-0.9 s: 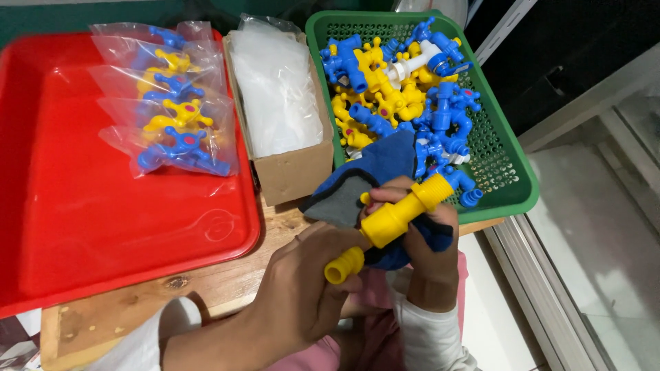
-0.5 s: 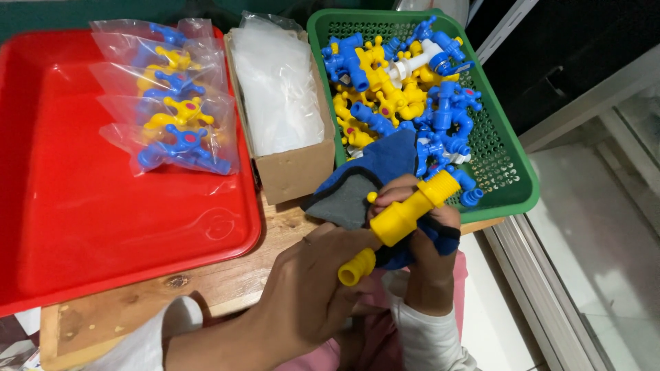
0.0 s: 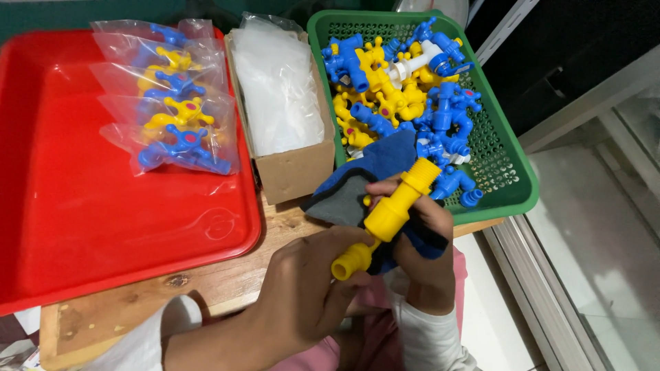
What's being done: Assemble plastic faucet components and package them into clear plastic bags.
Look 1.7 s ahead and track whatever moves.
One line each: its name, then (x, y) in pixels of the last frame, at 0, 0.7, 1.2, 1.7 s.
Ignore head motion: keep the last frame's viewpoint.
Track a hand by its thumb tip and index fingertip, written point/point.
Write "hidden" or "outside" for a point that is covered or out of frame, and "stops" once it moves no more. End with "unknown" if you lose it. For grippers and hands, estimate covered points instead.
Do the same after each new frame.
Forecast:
yellow plastic faucet: (389, 215) (343, 211) (314, 205) (307, 196)
blue and gray cloth: (373, 188) (384, 194) (397, 200) (401, 200)
left hand: (359, 274)/(366, 237) (351, 222)/(357, 201) (325, 217)/(307, 189) (318, 208)/(287, 184)
right hand: (388, 211)/(375, 199) (369, 227)/(368, 206) (469, 178)/(408, 178) (435, 192)/(429, 189)

